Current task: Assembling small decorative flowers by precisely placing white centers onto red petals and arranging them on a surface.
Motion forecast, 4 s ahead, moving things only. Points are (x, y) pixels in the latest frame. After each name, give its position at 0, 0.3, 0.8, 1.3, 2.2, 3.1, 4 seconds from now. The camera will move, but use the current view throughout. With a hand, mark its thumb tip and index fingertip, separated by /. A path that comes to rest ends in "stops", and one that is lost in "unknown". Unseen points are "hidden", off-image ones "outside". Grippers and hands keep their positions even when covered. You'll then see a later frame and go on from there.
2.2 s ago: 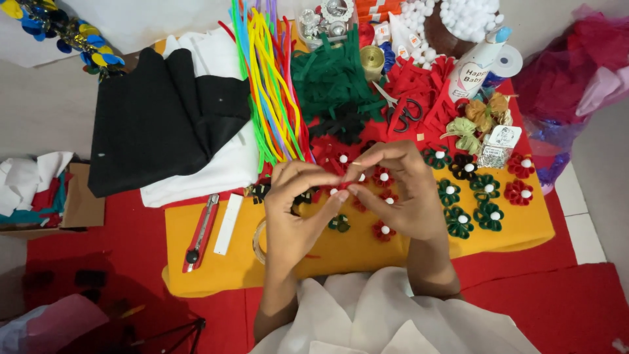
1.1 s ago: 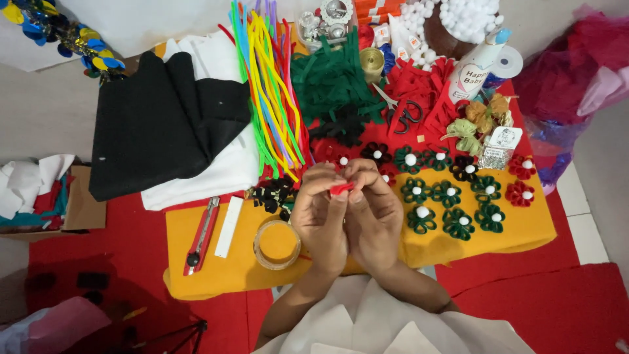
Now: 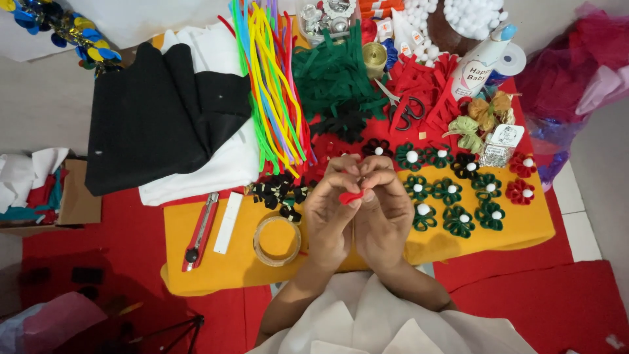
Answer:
red felt petal loop: (350, 197) (351, 195) (351, 192) (355, 186) (343, 162) hidden hidden
left hand: (357, 197)/(356, 193) (359, 198)/(359, 193) (357, 197)/(354, 195) (359, 193)/(348, 170) (262, 182)/(270, 158) (278, 180)/(280, 154) (298, 218)/(295, 137)
right hand: (361, 189)/(358, 190) (364, 189)/(360, 189) (361, 191)/(360, 187) (360, 187)/(367, 183) (347, 157)/(348, 161) (335, 162)/(337, 161) (336, 173)/(329, 169)

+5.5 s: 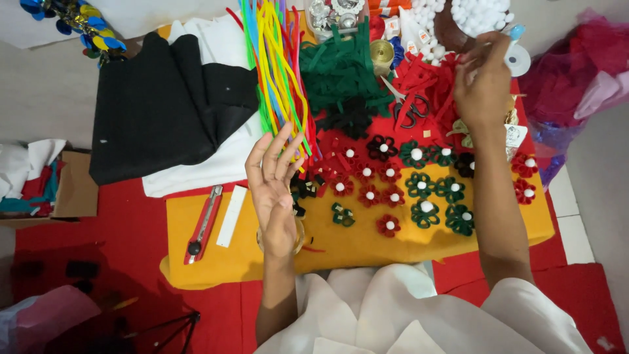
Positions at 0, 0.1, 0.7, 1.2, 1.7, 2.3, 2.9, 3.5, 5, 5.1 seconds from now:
left hand: (287, 192)/(270, 140) (291, 191)/(273, 140) (292, 189)/(278, 143) (308, 172)/(309, 147) (314, 173)/(312, 149) (319, 172)/(318, 148) (316, 172)/(314, 148) (319, 171)/(318, 147) (322, 175)/(322, 152) (335, 177)/(334, 159)
right hand: (466, 64)/(479, 43) (447, 71)/(458, 47) (448, 62)/(460, 38) (470, 68)/(483, 50) (466, 82)/(464, 64) (465, 68)/(481, 63) (437, 118)/(443, 104) (443, 109)/(456, 97) (459, 118)/(476, 102) (455, 115)/(483, 99)

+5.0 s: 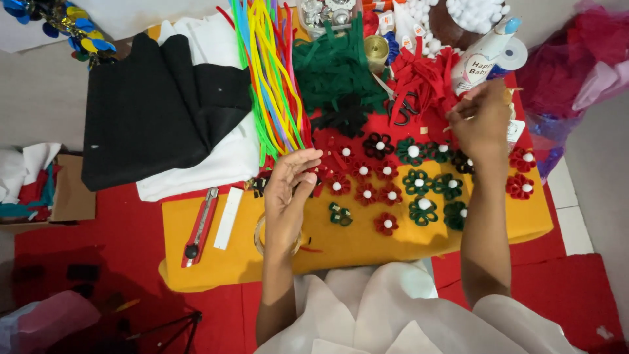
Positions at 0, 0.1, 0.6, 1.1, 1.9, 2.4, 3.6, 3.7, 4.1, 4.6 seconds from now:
red felt strip petal: (447, 108) (445, 109) (365, 173) (356, 183) (365, 193) (352, 181) (344, 186) (344, 187) (349, 192) (351, 198)
left hand: (315, 174)/(315, 151) (328, 177)/(327, 158) (358, 170)/(355, 166) (350, 178)/(351, 174) (363, 198)/(363, 180) (353, 182)/(351, 178) (350, 186)/(348, 183) (350, 186)/(348, 184) (353, 189)/(354, 188) (359, 196)/(356, 195)
right hand: (454, 113)/(471, 96) (450, 110)/(477, 93) (373, 181)/(407, 152) (365, 186)/(402, 176) (364, 191)/(404, 183) (369, 182)/(390, 175) (356, 174)/(357, 175) (355, 176)/(358, 175) (362, 180)/(367, 182) (360, 193)/(364, 191)

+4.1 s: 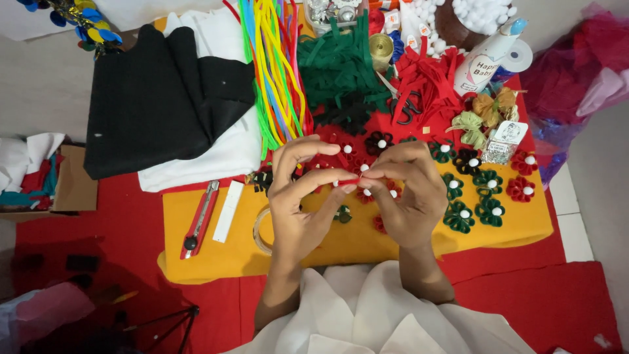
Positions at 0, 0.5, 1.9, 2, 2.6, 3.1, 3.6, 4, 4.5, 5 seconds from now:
red felt strip petal: (349, 182) (350, 188) (384, 201) (377, 202) (348, 216) (357, 216) (363, 219) (360, 219) (316, 210) (317, 216)
roll of clear tape: (276, 230) (276, 230) (227, 212) stops
left hand: (352, 179)/(353, 177) (358, 186)/(355, 185) (252, 225)/(206, 191) (259, 225)/(212, 192) (293, 201)/(299, 184) (315, 194)/(313, 172) (316, 192)/(318, 176) (301, 181)/(301, 187) (318, 221)/(313, 193) (314, 224)/(306, 206)
right hand: (361, 171)/(367, 173) (359, 183)/(363, 183) (390, 202)/(392, 203) (381, 205)/(383, 205) (352, 217)/(355, 215) (362, 217)/(365, 216) (369, 219)/(371, 219) (367, 220)/(369, 220) (325, 205)/(325, 205) (336, 180)/(337, 176)

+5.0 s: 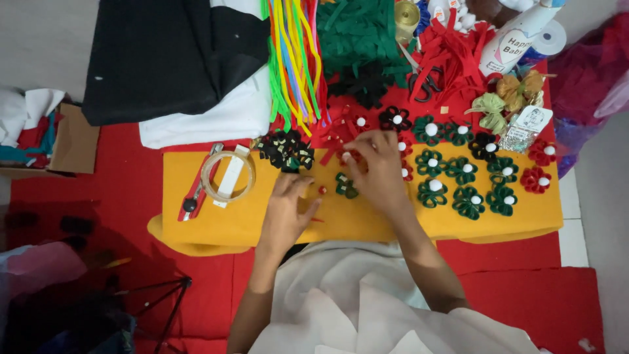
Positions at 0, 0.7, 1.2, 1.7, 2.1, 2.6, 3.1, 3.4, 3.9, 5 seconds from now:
small red felt petal: hidden (345, 153) (330, 203) (324, 193) (328, 192) (324, 194) (324, 193) (324, 194) (322, 194) hidden
left hand: (318, 198)/(312, 179) (313, 198)/(308, 192) (314, 192)/(314, 182) (313, 194)/(316, 187) (315, 195)/(319, 187) (313, 192)/(319, 184) (319, 197)/(321, 183) (318, 197)/(320, 183) (316, 197)/(319, 184) (333, 194)/(333, 181)
right hand: (346, 154)/(347, 150) (342, 151)/(344, 148) (330, 197)/(328, 196) (330, 190)/(329, 189) (339, 190)/(334, 188) (328, 192)/(332, 193) (328, 188)/(332, 187) (336, 191)/(333, 188) (332, 145)/(334, 138) (343, 185)/(339, 184)

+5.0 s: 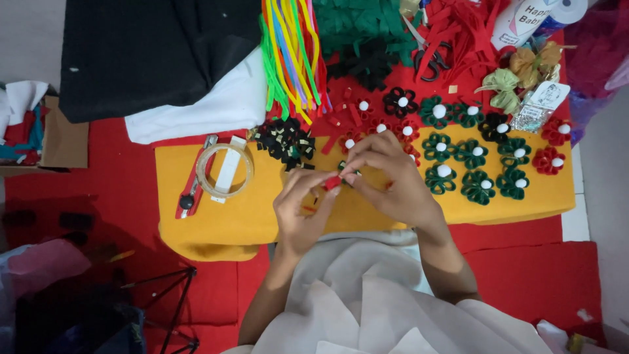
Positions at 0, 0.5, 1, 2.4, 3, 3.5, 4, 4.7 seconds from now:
small red felt petal: (341, 176) (343, 182) (335, 194) (329, 188) stops
small red felt petal: hidden hidden hidden hidden hidden hidden (336, 179) (336, 192)
left hand: (336, 185)/(336, 172) (346, 186)/(346, 178) (318, 197)/(318, 174) (323, 187)/(325, 185) (329, 190)/(325, 180) (332, 194)/(324, 181) (334, 189)/(326, 175) (324, 195)/(328, 176)
right hand: (348, 175)/(343, 175) (347, 179)/(348, 177) (342, 184)/(339, 188) (332, 181)/(333, 178) (332, 178)/(335, 182) (335, 129)/(343, 124) (341, 173)/(344, 173) (341, 184)/(349, 186)

